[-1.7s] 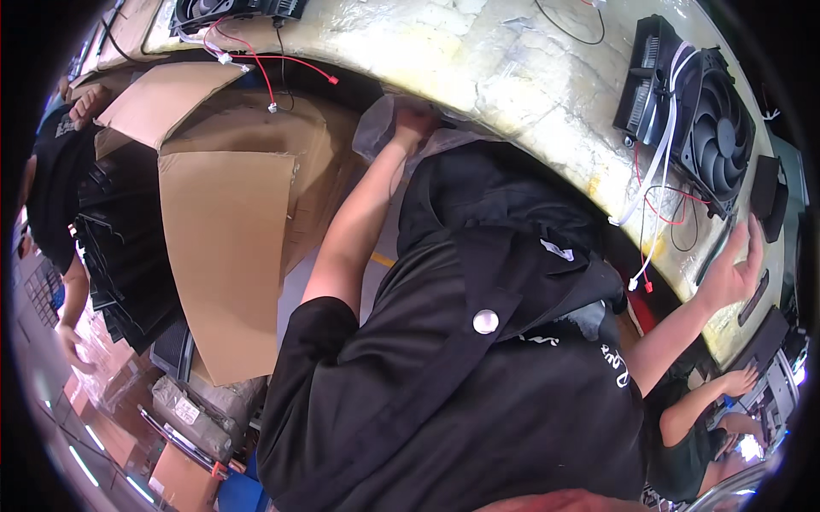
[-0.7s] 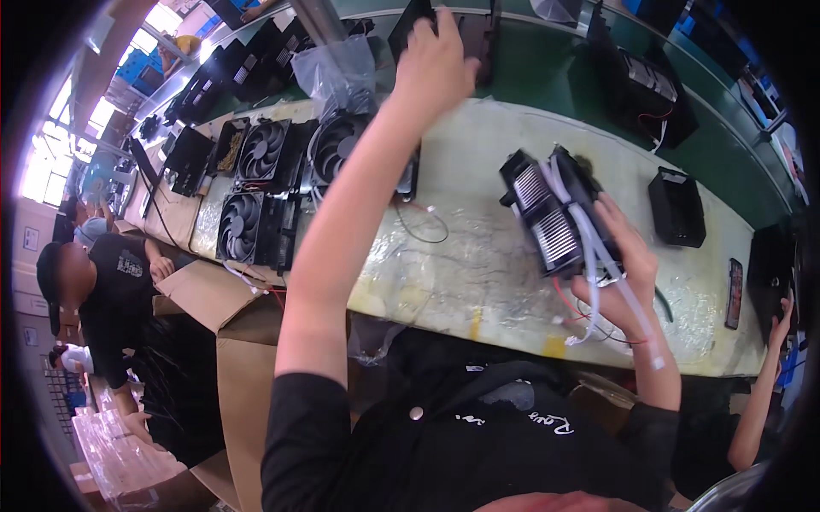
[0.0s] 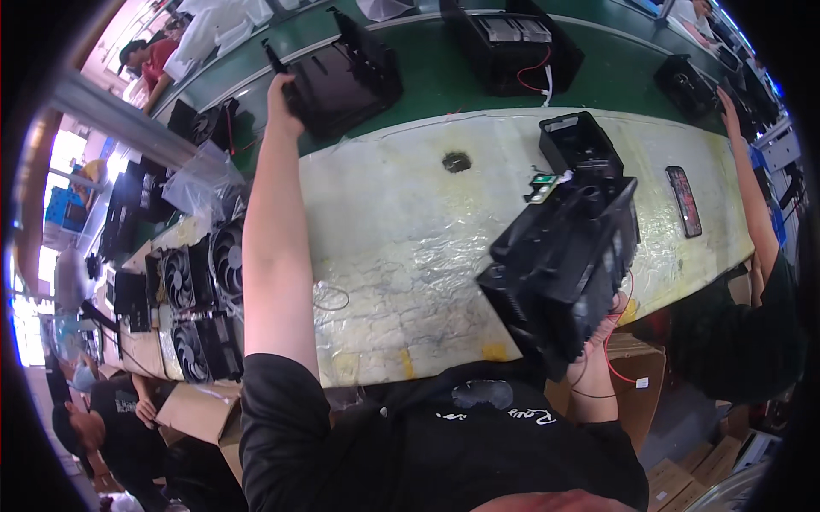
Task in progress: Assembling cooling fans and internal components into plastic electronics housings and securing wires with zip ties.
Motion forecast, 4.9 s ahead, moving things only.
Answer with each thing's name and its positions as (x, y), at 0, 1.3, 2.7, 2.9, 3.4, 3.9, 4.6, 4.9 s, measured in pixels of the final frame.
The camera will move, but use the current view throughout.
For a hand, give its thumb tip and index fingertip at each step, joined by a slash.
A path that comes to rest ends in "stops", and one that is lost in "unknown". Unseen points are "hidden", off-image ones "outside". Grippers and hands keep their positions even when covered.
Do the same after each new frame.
black fan and heatsink assembly: (564, 269) (510, 275) (561, 293) (558, 288) (530, 271) (474, 231) (414, 63) (423, 57)
black plastic housing: (340, 79) (411, 204) (419, 240) (419, 241) (432, 249) (416, 223) (413, 97) (417, 86)
left hand: (293, 71)/(303, 72) (360, 245)/(344, 221) (379, 282)/(352, 241) (376, 278)/(352, 240) (342, 232)/(376, 217) (440, 329)/(398, 276) (335, 83)/(344, 75) (351, 64)/(347, 63)
right hand: (617, 298)/(576, 243) (552, 293)/(489, 278) (566, 316)/(532, 286) (563, 315)/(532, 287) (547, 309)/(511, 289) (614, 222)/(601, 201) (438, 43)/(420, 49) (434, 39)/(428, 42)

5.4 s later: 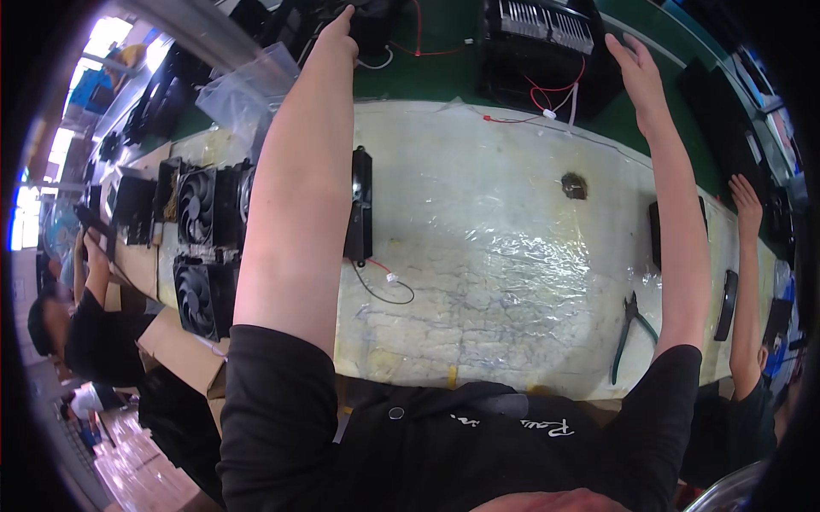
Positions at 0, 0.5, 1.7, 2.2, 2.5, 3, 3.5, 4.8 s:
black fan and heatsink assembly: (365, 20) outside (566, 448) (519, 338) (516, 323) (512, 336) stops
left hand: (359, 3)/(351, 30) outside (483, 451)/(486, 393) (444, 328)/(446, 300) (441, 311)/(440, 277) (441, 317)/(443, 282) (439, 329)/(444, 308) (431, 357)/(449, 343)
right hand: (641, 44)/(643, 39) (643, 52)/(647, 15) (581, 493)/(626, 463) (551, 313)/(572, 252) (648, 257)/(653, 229) (686, 233)/(688, 224) (651, 305)/(642, 273) (469, 319)/(459, 308)

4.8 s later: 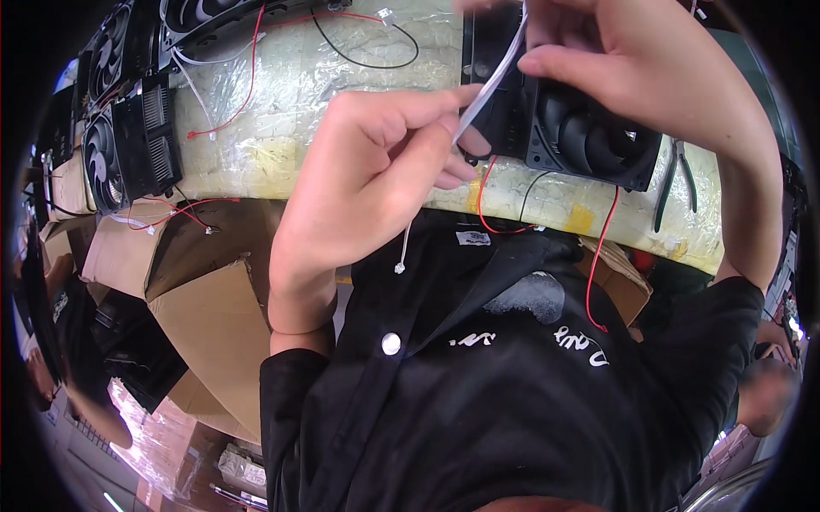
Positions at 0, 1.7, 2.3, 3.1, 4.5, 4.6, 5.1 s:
black zip tie: hidden (507, 63) (504, 68) (500, 77) (505, 122) (502, 111) (487, 67)
left hand: (464, 114)/(488, 102) (498, 94)/(490, 87) (504, 97)/(458, 35) (502, 93)/(468, 43) (482, 120)/(503, 106) (472, 112)/(498, 96) (481, 76)/(488, 63)
right hand: (542, 39)/(519, 29) (542, 66)/(515, 29) (538, 63)/(509, 19) (521, 78)/(483, 22) (518, 146)/(522, 135) (512, 147)/(521, 138) (662, 180)/(691, 171)

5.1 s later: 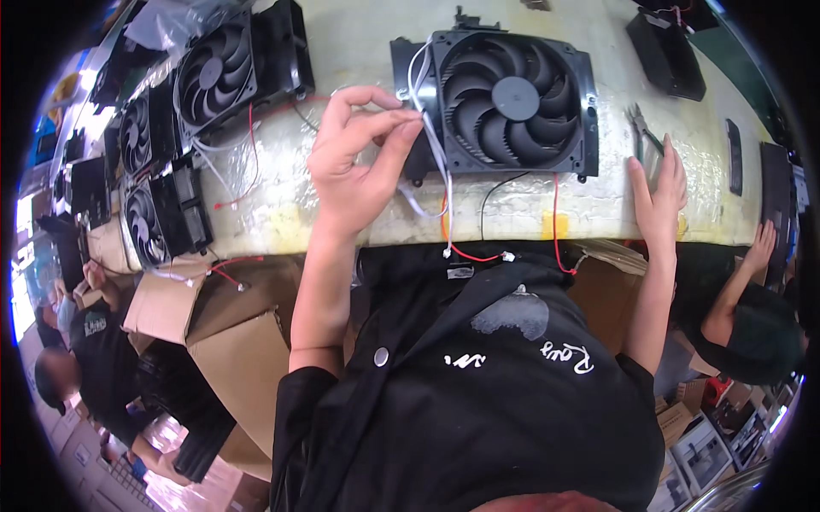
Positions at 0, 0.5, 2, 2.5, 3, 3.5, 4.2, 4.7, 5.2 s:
black fan and heatsink assembly: (510, 100) (510, 100) (510, 100) (481, 100) (524, 54) (685, 154) (634, 155) (584, 76) (598, 127)
green-handled cutting pliers: (644, 138) (569, 125) (670, 122) (656, 141) stops
black zip tie: (418, 115) (380, 101) hidden hidden hidden hidden hidden hidden hidden
left hand: (416, 124)/(415, 112) (400, 112)/(393, 112) (315, 256)/(312, 257) (373, 226)/(365, 216) unknown
right hand: (639, 160)/(663, 140) (612, 140)/(579, 81) (657, 122)/(674, 102) (501, 167)/(477, 97) (572, 127)/(576, 28) (729, 200)/(697, 146) (714, 173)/(680, 139) (664, 93)/(607, 60) (664, 141)/(623, 97)

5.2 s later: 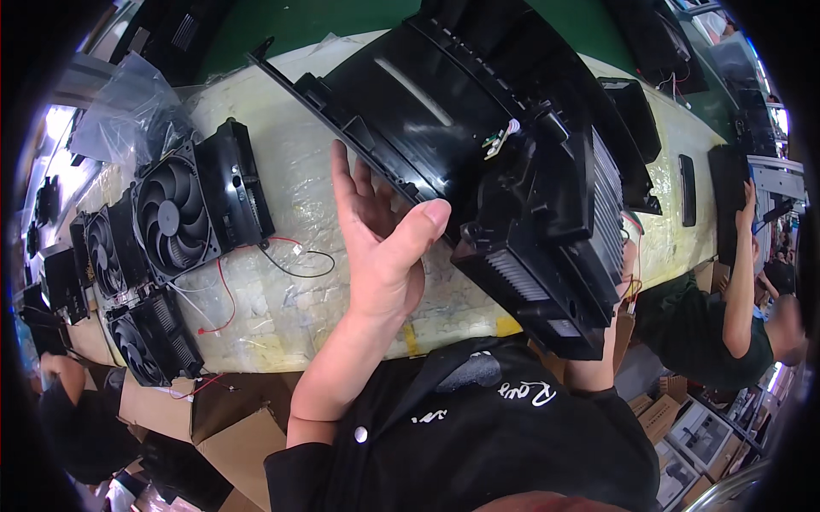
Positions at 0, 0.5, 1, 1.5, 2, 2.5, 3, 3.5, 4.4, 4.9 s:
black fan and heatsink assembly: (551, 230) (542, 216) (537, 212) (521, 172) (496, 147) outside outside outside stops
black plastic housing: (429, 109) (419, 112) (425, 119) (417, 109) (441, 78) outside outside outside stops
black fan and heatsink assembly: (45, 190) (45, 190) (45, 190) (45, 190) (45, 190) (45, 190) (45, 190) (45, 190) (96, 92) hidden
left hand: (440, 209)/(352, 142) (437, 221)/(358, 139) (438, 233)/(370, 146) (437, 186)/(353, 142) (497, 244)/(394, 178) outside outside (69, 124)/(74, 133) (119, 84)/(126, 92) unknown
right hand: (615, 243)/(578, 200) (630, 230)/(570, 193) (595, 235)/(563, 196) (574, 261)/(548, 235) (605, 116)/(573, 116) outside outside outside (452, 58)/(445, 42) (402, 73)/(392, 46)

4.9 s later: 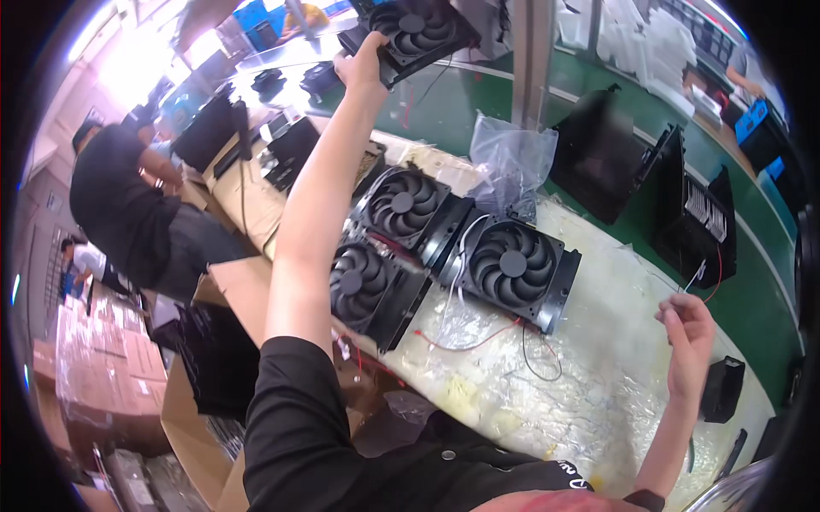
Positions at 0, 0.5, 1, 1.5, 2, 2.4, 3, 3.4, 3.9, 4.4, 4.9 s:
black fan and heatsink assembly: (413, 32) (534, 501) (665, 459) (648, 486) (627, 449) (631, 400) stops
black zip tie: hidden hidden hidden hidden hidden hidden hidden (723, 391) (667, 399) (677, 363) (653, 351)
left hand: (385, 38)/(358, 44) (453, 458)/(316, 314) outside/(616, 506) (565, 485)/(580, 473) (587, 422)/(598, 400) (585, 374)/(591, 358) (602, 360)/(605, 345) (587, 379)/(595, 361) (599, 381)/(607, 357) (595, 385)/(606, 365) (591, 378)/(597, 367)
right hand: (669, 314)/(671, 296) (680, 416)/(726, 200) outside/(715, 464) outside/(705, 473) (653, 450)/(660, 424) (662, 417)/(669, 393) (719, 394)/(720, 390) (722, 406)/(723, 390) (671, 412)/(657, 386) (672, 368)/(657, 363) (666, 352)/(663, 345)

